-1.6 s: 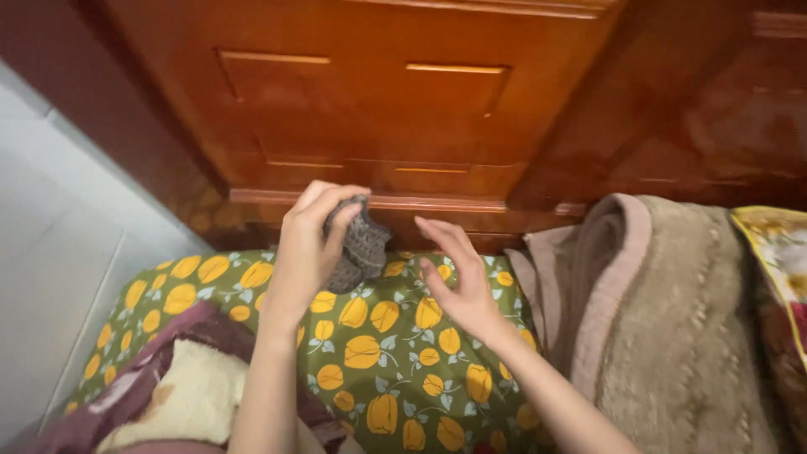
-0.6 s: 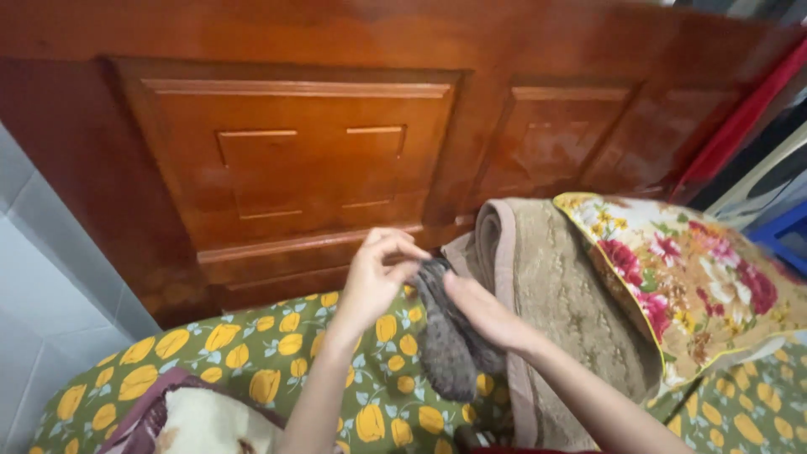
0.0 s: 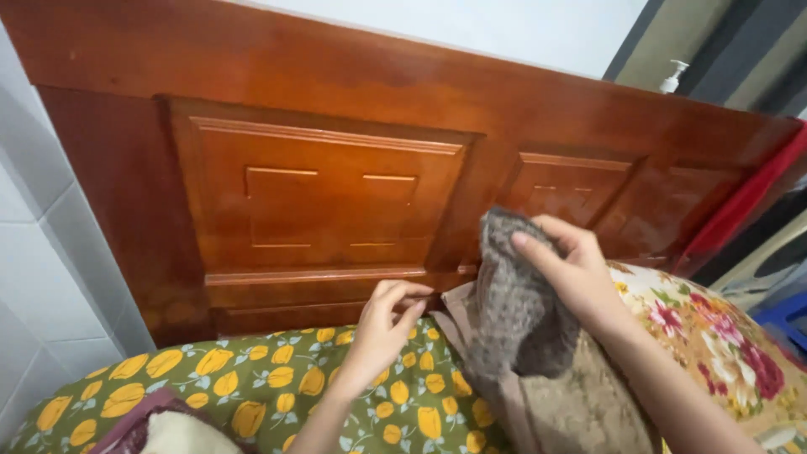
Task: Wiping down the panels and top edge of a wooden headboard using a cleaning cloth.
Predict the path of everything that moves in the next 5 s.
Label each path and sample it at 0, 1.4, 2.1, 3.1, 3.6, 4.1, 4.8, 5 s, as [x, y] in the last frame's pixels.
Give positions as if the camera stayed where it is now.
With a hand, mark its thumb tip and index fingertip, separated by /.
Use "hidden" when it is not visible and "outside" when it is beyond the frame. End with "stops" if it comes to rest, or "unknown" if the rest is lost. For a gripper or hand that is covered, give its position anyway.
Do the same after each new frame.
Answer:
gray cleaning cloth: [520, 303] [452, 108] [578, 128] [610, 127] [660, 132] [634, 137] [693, 135] [672, 140]
left hand: [421, 304]/[431, 293] [388, 93]/[396, 78] [467, 48]/[446, 85] [445, 42]/[421, 71] [417, 48]/[407, 62] [432, 46]/[420, 69] [438, 51]/[427, 84] [492, 29]/[483, 70]
right hand: [515, 237]/[512, 247] [399, 54]/[400, 48] [577, 80]/[570, 73] [603, 88]/[588, 80] [667, 95]/[644, 94] [625, 80]/[610, 79] [687, 99]/[666, 98] [673, 96]/[652, 96]

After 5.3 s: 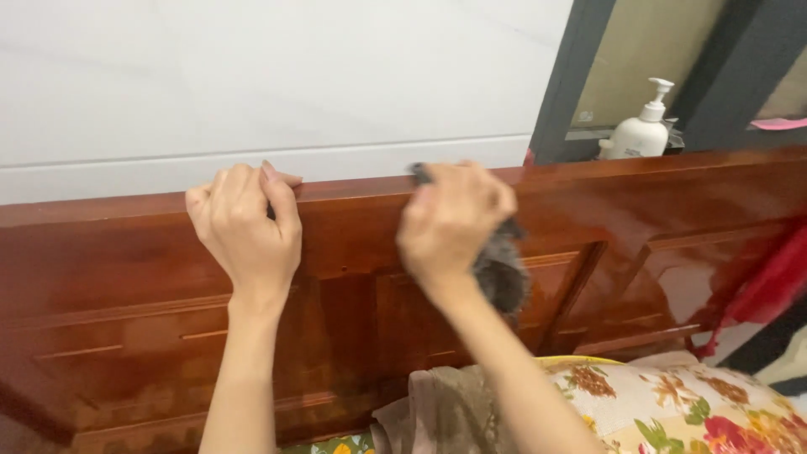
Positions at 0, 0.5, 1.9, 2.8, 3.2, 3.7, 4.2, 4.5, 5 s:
gray cleaning cloth: [482, 247] [473, 236] [622, 253] [618, 236] [568, 230] [422, 237] [500, 232] [554, 231] [525, 269]
left hand: [270, 169]/[292, 197] [269, 179]/[295, 190] [274, 202]/[297, 193] [270, 208]/[295, 186] [279, 207]/[295, 189] [282, 207]/[299, 188] [274, 210]/[295, 188] [265, 211]/[293, 184] [274, 207]/[294, 188]
right hand: [423, 188]/[425, 174] [404, 213]/[392, 178] [615, 217]/[665, 190] [606, 213]/[623, 165] [588, 175]/[563, 163] [358, 193]/[363, 169] [440, 242]/[434, 191] [504, 231]/[526, 182] [548, 225]/[597, 209]

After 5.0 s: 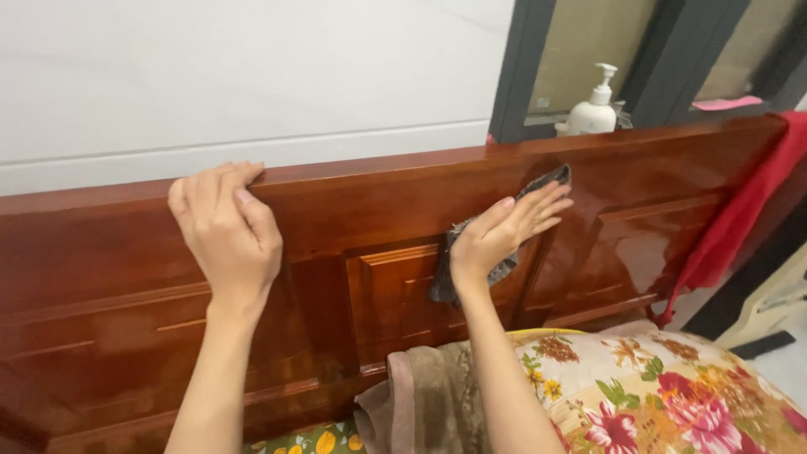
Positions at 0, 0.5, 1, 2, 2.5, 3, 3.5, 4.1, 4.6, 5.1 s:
gray cleaning cloth: [492, 242] [419, 237] [392, 256] [445, 271] [414, 280] [456, 270] [403, 294] [366, 291] [368, 310] [373, 334]
right hand: [510, 199]/[554, 182] [380, 239]/[405, 182] [369, 253]/[337, 225] [439, 263]/[409, 242] [405, 270]/[372, 247] [454, 264]/[414, 240] [375, 289]/[383, 247] [372, 324]/[361, 269] [371, 296]/[362, 248] [377, 320]/[360, 290]

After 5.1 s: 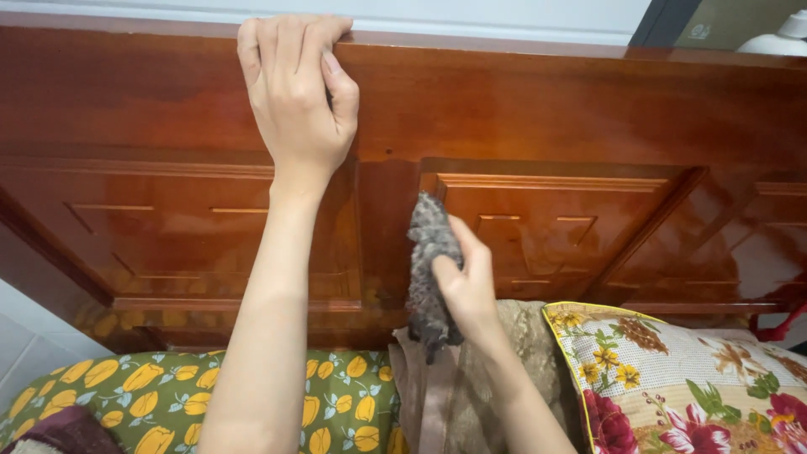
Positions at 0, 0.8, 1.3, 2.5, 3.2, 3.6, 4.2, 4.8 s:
gray cleaning cloth: [431, 271] [510, 224] [582, 240] [593, 233] [576, 250] [570, 239] [490, 242] [514, 228]
left hand: [328, 59]/[347, 35] [326, 59]/[345, 40] [328, 66]/[345, 33] [426, 82]/[413, 32] [409, 85]/[412, 32] [421, 84]/[412, 31] [413, 85]/[414, 33] [412, 78]/[414, 33]
right hand: [440, 257]/[425, 220] [534, 192]/[504, 173] [640, 209]/[646, 193] [618, 205]/[638, 186] [620, 223]/[610, 222] [597, 208]/[604, 190] [508, 231]/[499, 187] [513, 224]/[537, 177]

